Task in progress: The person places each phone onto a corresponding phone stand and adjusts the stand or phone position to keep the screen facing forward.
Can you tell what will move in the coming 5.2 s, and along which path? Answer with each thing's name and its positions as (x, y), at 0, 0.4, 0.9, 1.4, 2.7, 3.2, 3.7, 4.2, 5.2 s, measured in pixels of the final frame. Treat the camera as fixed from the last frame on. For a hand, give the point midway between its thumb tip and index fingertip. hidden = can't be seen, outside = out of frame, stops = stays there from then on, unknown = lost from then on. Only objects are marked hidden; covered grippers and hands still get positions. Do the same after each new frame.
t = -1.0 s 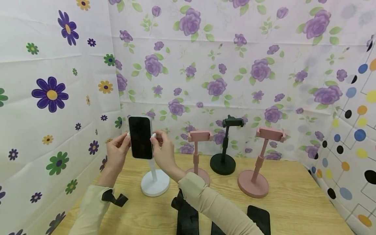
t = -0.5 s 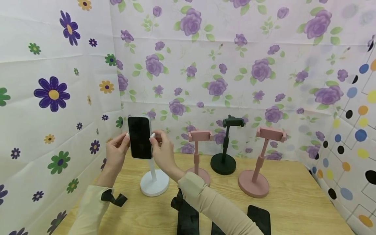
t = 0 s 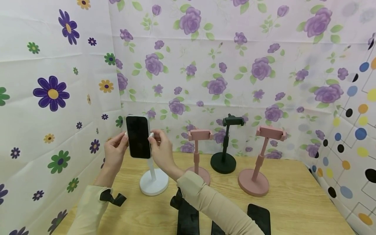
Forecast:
smartphone with pale blue edge: (139, 137) (137, 138) (133, 138) (130, 139) stops
white phone stand: (153, 174) (151, 174) (148, 175) (145, 176) stops
left hand: (127, 133) (125, 133) (121, 134) (118, 135) (118, 135) (118, 135) (118, 135) (116, 136) (116, 145)
right hand: (148, 134) (146, 134) (142, 135) (139, 137) (140, 137) (142, 137) (144, 137) (147, 141) (154, 151)

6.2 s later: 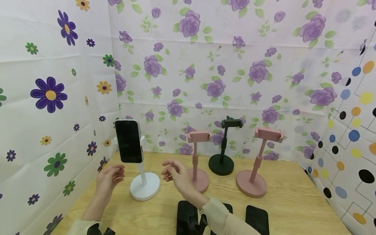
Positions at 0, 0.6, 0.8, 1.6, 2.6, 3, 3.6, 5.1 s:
left hand: (122, 164) (131, 175) (136, 177) (149, 183) (164, 176) (173, 176) (181, 173) (184, 139)
right hand: (163, 164) (167, 170) (169, 173) (175, 183) (182, 192) (184, 198) (186, 200) (188, 204)

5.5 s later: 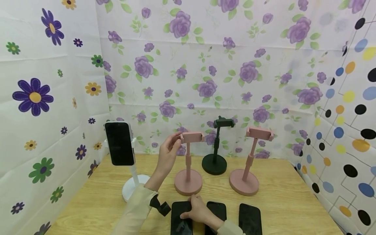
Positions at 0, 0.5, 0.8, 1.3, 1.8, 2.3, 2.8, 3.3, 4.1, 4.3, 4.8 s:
black smartphone: (182, 221) (182, 221) (182, 221) (182, 221) (181, 222) (181, 222) (181, 221) (181, 219) (185, 217) (186, 214) (187, 211)
right hand: (182, 205) (182, 206) (182, 207) (182, 208) (183, 207) (184, 206) (181, 203) (184, 199) (187, 193) (188, 190) (190, 185)

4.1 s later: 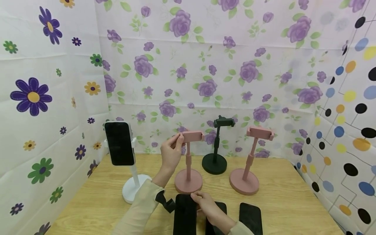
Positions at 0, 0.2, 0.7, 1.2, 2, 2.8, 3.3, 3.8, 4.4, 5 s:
black smartphone: (185, 217) (186, 214) (188, 211) (189, 207) (190, 202) (192, 194) (192, 187) (193, 182) (192, 178) (192, 173)
right hand: (188, 193) (189, 190) (190, 185) (191, 180) (192, 174) (193, 169) (195, 163) (195, 158) (194, 154) (194, 150)

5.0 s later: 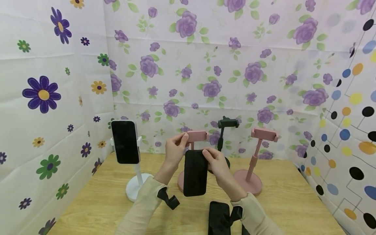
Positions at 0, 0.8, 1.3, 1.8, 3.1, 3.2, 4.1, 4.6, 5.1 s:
black smartphone: (196, 172) (195, 166) (195, 162) (196, 157) (199, 144) (199, 143) (196, 140) stops
right hand: (198, 150) (198, 144) (198, 139) (200, 135) (202, 122) (202, 122) (197, 118) stops

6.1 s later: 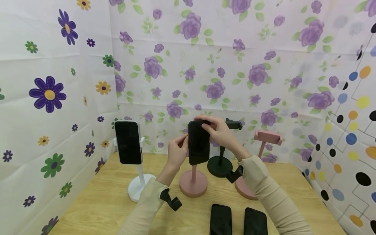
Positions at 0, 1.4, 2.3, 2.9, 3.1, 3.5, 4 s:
right hand: (196, 121) (199, 121) (198, 120) (198, 121) (197, 121) (197, 120) (205, 120)

